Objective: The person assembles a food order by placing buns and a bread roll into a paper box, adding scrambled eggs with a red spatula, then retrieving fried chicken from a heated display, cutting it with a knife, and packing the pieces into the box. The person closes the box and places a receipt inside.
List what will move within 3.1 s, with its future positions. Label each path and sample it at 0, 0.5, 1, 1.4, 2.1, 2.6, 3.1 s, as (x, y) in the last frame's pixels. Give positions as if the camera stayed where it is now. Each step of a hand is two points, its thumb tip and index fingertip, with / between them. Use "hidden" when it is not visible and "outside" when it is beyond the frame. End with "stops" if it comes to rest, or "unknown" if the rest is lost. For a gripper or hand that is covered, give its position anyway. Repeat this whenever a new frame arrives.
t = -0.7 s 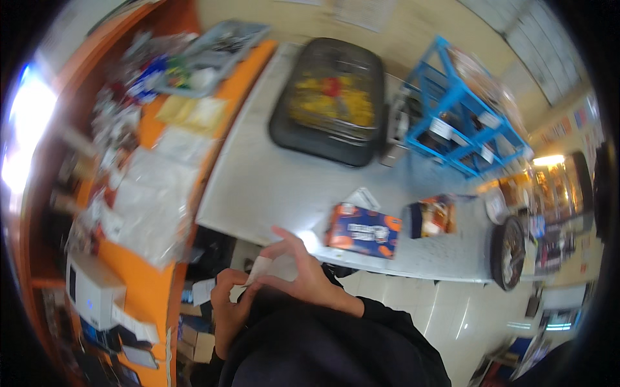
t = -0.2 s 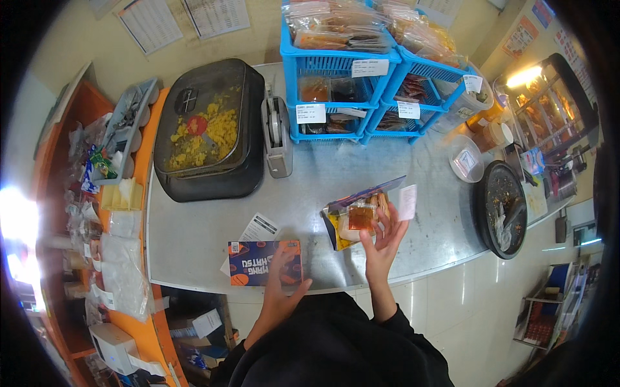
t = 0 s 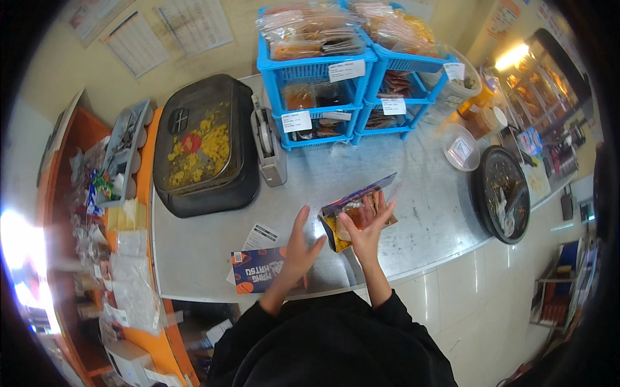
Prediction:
navy and orange paper box filled with food: (357, 215) (370, 224) (407, 251) (414, 253) (407, 245) (394, 240) hidden
small white paper receipt: (382, 200) (397, 209) (410, 221) (417, 229) hidden hidden hidden
left hand: (323, 239)/(305, 209) (369, 281)/(369, 262) (337, 250)/(343, 247) (383, 246)/(399, 260) (382, 238)/(371, 236) (387, 221)/(373, 227) (396, 215)/(389, 207)
right hand: (344, 217)/(394, 198) (376, 243)/(399, 211) (440, 249)/(405, 223) (459, 246)/(412, 233) (436, 260)/(442, 214) (383, 252)/(380, 206) (383, 229)/(381, 204)

